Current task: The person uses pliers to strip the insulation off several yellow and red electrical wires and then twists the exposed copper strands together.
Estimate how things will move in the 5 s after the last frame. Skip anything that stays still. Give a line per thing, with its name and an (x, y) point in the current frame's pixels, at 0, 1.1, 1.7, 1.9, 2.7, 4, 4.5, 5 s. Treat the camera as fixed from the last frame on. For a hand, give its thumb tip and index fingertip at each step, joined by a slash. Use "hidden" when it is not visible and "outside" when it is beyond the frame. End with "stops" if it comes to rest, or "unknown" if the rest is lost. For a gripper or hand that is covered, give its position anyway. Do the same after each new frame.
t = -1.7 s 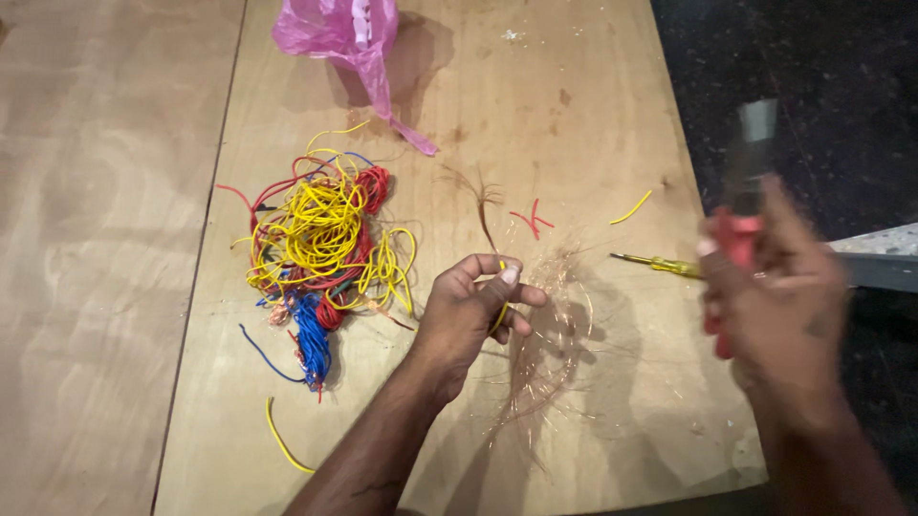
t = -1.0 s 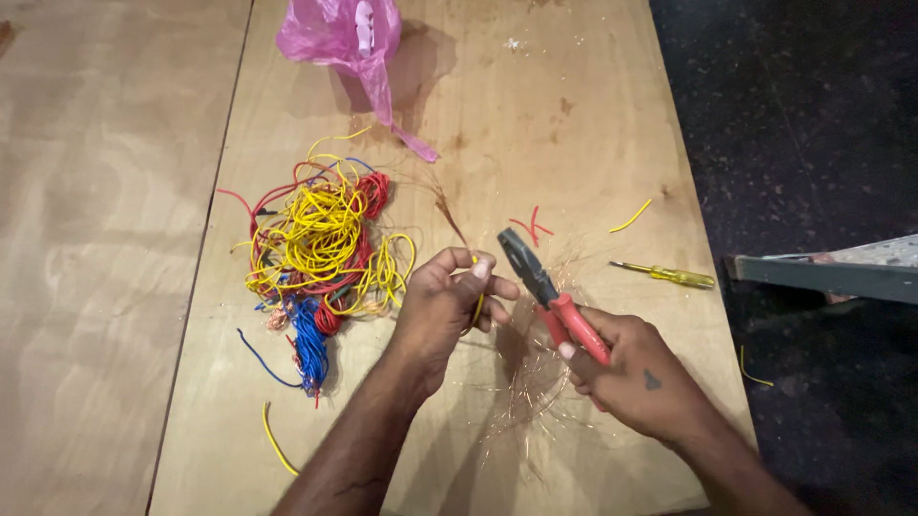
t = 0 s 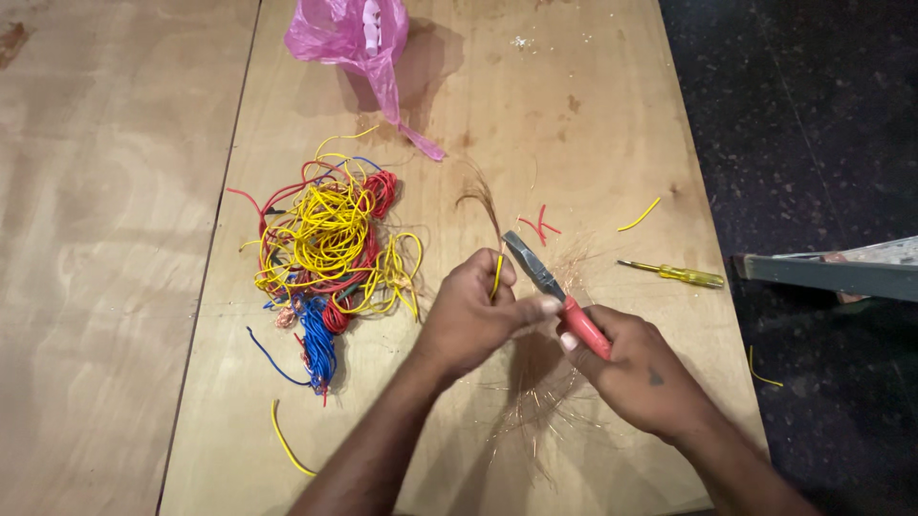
red-handled pliers: (564, 301) (568, 305) (562, 300) (649, 232) (718, 231) (624, 281) (561, 300) (556, 300)
yellow wire with exposed copper strands: (501, 249) (504, 257) (504, 266) (584, 326) (400, 245) (480, 251) (493, 254) (498, 250)
left hand: (541, 295)/(514, 288) (559, 292)/(500, 301) (554, 290)/(515, 318) (605, 331)/(573, 366) (426, 238)/(420, 283) (480, 270)/(498, 289) (491, 271)/(509, 291) (500, 267)/(510, 288)
right hand: (564, 344)/(568, 340) (557, 342)/(553, 347) (557, 327)/(549, 333) (618, 255)/(617, 252) (719, 265)/(708, 262) (632, 334)/(645, 320) (565, 334)/(557, 348) (556, 333)/(545, 332)

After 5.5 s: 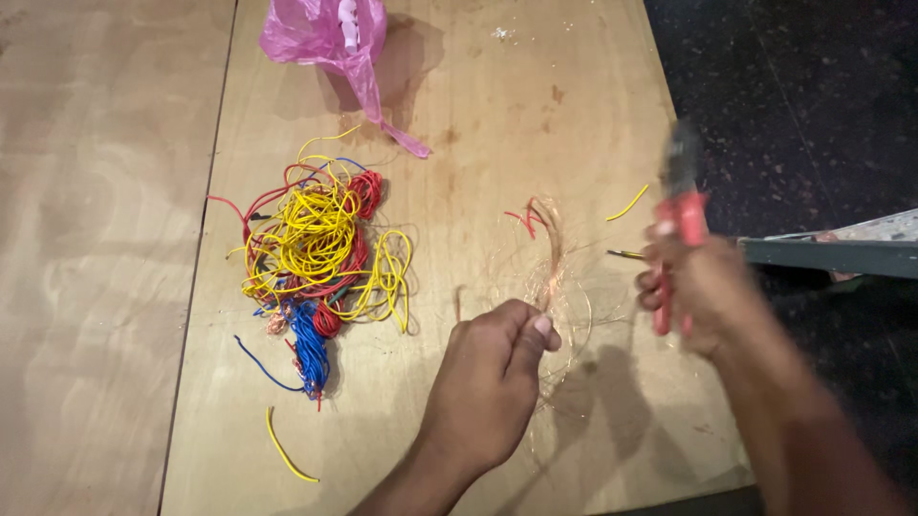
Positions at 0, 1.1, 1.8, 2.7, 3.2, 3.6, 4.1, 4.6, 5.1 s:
red-handled pliers: (681, 215) (632, 321) (589, 285) (553, 291) (548, 297) (552, 297) (594, 257) (738, 208) (660, 256)
yellow wire with exposed copper strands: (549, 298) (378, 213) (448, 238) (475, 243) (473, 243) (480, 243) (522, 272) (504, 280) (385, 239)
left hand: (533, 315)/(539, 339) (377, 234)/(403, 251) (444, 255)/(461, 276) (472, 263)/(489, 281) (468, 261)/(489, 278) (474, 258)/(493, 278) (517, 285)/(526, 307) (483, 324)/(504, 334) (384, 249)/(408, 272)
right hand: (655, 239)/(647, 242) (642, 359)/(635, 362) (601, 315)/(615, 324) (551, 326)/(546, 311) (551, 328)/(535, 324) (544, 329)/(528, 325) (577, 287)/(567, 275) (705, 233)/(700, 218) (670, 281)/(649, 289)

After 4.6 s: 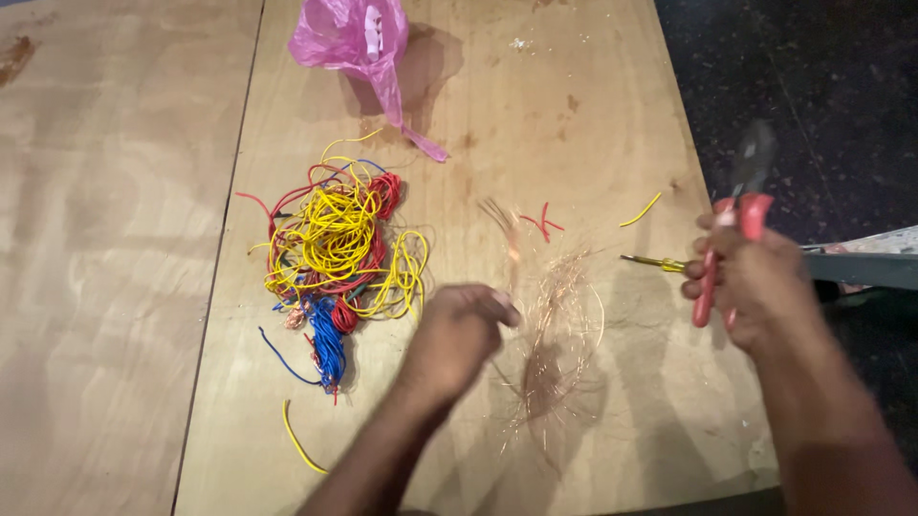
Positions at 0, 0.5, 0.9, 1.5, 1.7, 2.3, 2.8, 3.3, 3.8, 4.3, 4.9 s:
red-handled pliers: (740, 215) (664, 259) (600, 292) (632, 284) (643, 268) (573, 299) (555, 304) (700, 227) (582, 305) (561, 309) (697, 243)
yellow wire with exposed copper strands: (514, 278) (402, 237) (412, 223) (473, 249) (482, 249) (495, 249) (499, 248) (518, 261) (502, 259) (502, 261) (522, 270)
left hand: (493, 320)/(513, 330) (401, 246)/(423, 268) (406, 240)/(428, 260) (470, 268)/(490, 286) (479, 268)/(497, 287) (491, 264)/(512, 282) (501, 263)/(519, 283) (511, 288)/(529, 309) (496, 277)/(517, 297) (498, 275)/(517, 297) (519, 314)/(540, 328)
right hand: (708, 238)/(703, 224) (674, 283)/(654, 291) (596, 319)/(604, 331) (634, 324)/(653, 326) (653, 318)/(665, 311) (568, 327)/(558, 318) (557, 338)/(544, 335) (688, 242)/(659, 253) (583, 327)/(573, 338) (556, 337)/(540, 336) (690, 257)/(667, 268)

